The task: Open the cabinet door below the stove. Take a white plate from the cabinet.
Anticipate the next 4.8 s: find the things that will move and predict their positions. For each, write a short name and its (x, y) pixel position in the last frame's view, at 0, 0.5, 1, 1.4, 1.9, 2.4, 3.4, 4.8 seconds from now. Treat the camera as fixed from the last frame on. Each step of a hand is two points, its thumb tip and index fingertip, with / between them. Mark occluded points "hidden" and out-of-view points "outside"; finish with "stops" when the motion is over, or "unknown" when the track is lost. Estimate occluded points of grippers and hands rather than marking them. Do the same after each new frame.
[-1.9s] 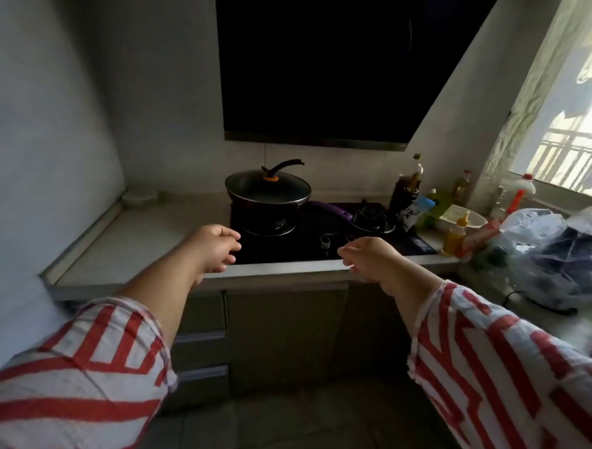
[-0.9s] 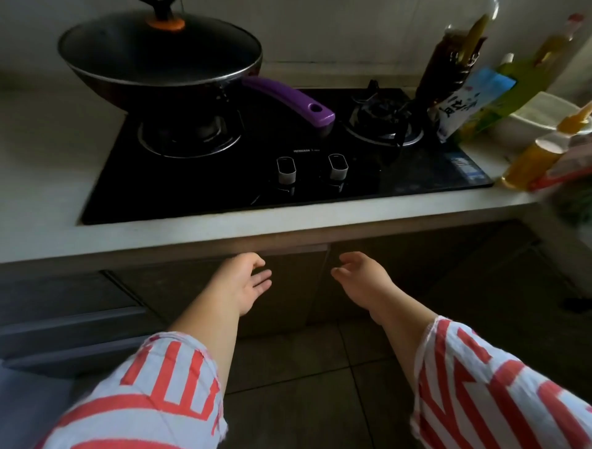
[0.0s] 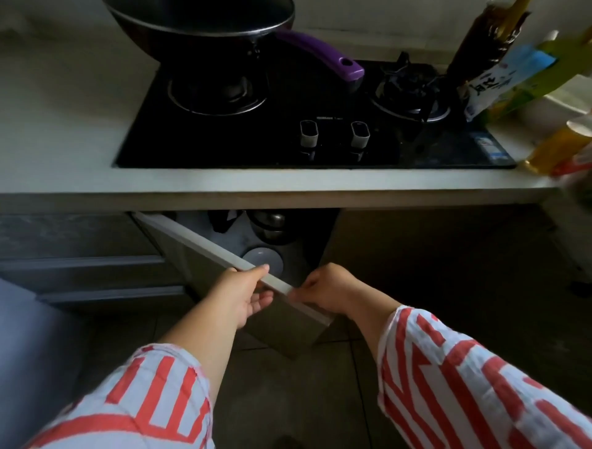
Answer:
olive cabinet door with metal trim: (242, 287) (205, 315) (165, 332) (166, 330) (125, 317) stops
white plate with dark rim: (263, 262) (263, 262) (263, 262) (263, 262) (263, 262) (263, 262) (263, 262) (210, 310)
left hand: (269, 266)/(260, 271) (167, 350)/(160, 340) (33, 367)/(38, 356) (83, 318)/(72, 284) (204, 292)/(206, 284) (218, 280)/(221, 282) (228, 285)/(229, 287) (143, 321)/(152, 314)
right hand: (287, 292)/(297, 288) (153, 404)/(170, 398) (124, 389)/(140, 385) (187, 339)/(200, 332) (273, 291)/(277, 293) (264, 279)/(266, 280) (268, 290)/(275, 282) (263, 302)/(259, 307)

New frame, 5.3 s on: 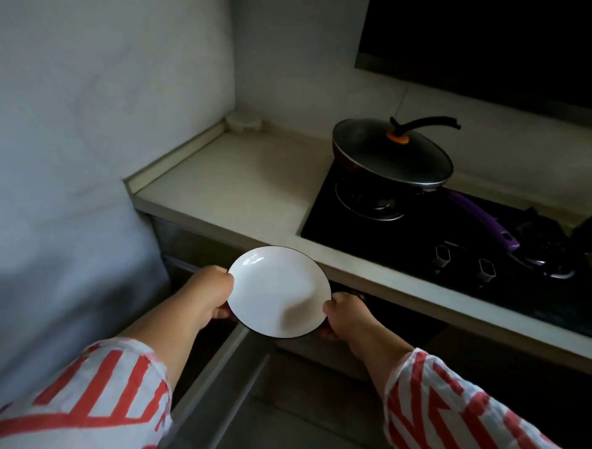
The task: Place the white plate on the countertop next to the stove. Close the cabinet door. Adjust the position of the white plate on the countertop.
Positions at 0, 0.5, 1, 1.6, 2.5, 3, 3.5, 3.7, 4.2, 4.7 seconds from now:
olive cabinet door with metal trim: (222, 384) (222, 384) (222, 384) (222, 384) (308, 369) (345, 345) (336, 335) (328, 339) stops
white plate with dark rim: (278, 292) (269, 219) (271, 199) stops
left hand: (228, 280)/(239, 277) (228, 223)/(240, 210) (237, 204)/(243, 195) (227, 241)/(231, 238) (325, 348)/(315, 347) (382, 314)/(378, 305) (370, 309)/(369, 295) (357, 297)/(357, 288) (275, 210)/(274, 212) (237, 181)/(239, 179)
right hand: (327, 303)/(320, 310) (307, 235)/(302, 235) (303, 212)/(297, 214) (317, 231)/(308, 234) (410, 370)/(400, 364) (428, 370)/(425, 362) (421, 337)/(432, 324) (417, 343)/(415, 335) (355, 251)/(350, 249) (305, 203)/(309, 203)

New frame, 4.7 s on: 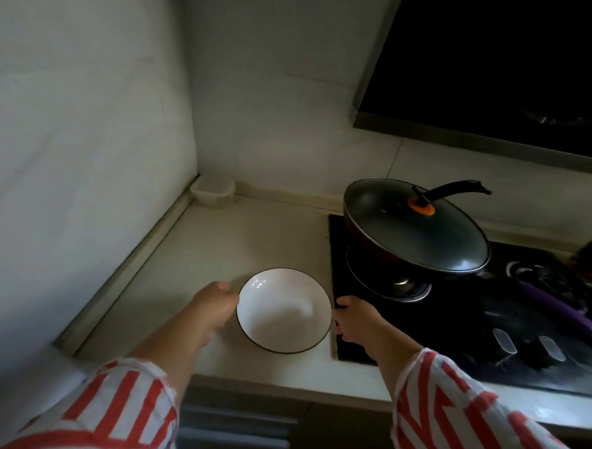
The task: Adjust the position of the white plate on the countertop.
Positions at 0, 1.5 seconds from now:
white plate with dark rim: (284, 310) (268, 265)
left hand: (237, 298)/(234, 287) (227, 264)/(241, 259)
right hand: (335, 311)/(334, 303) (309, 280)/(310, 278)

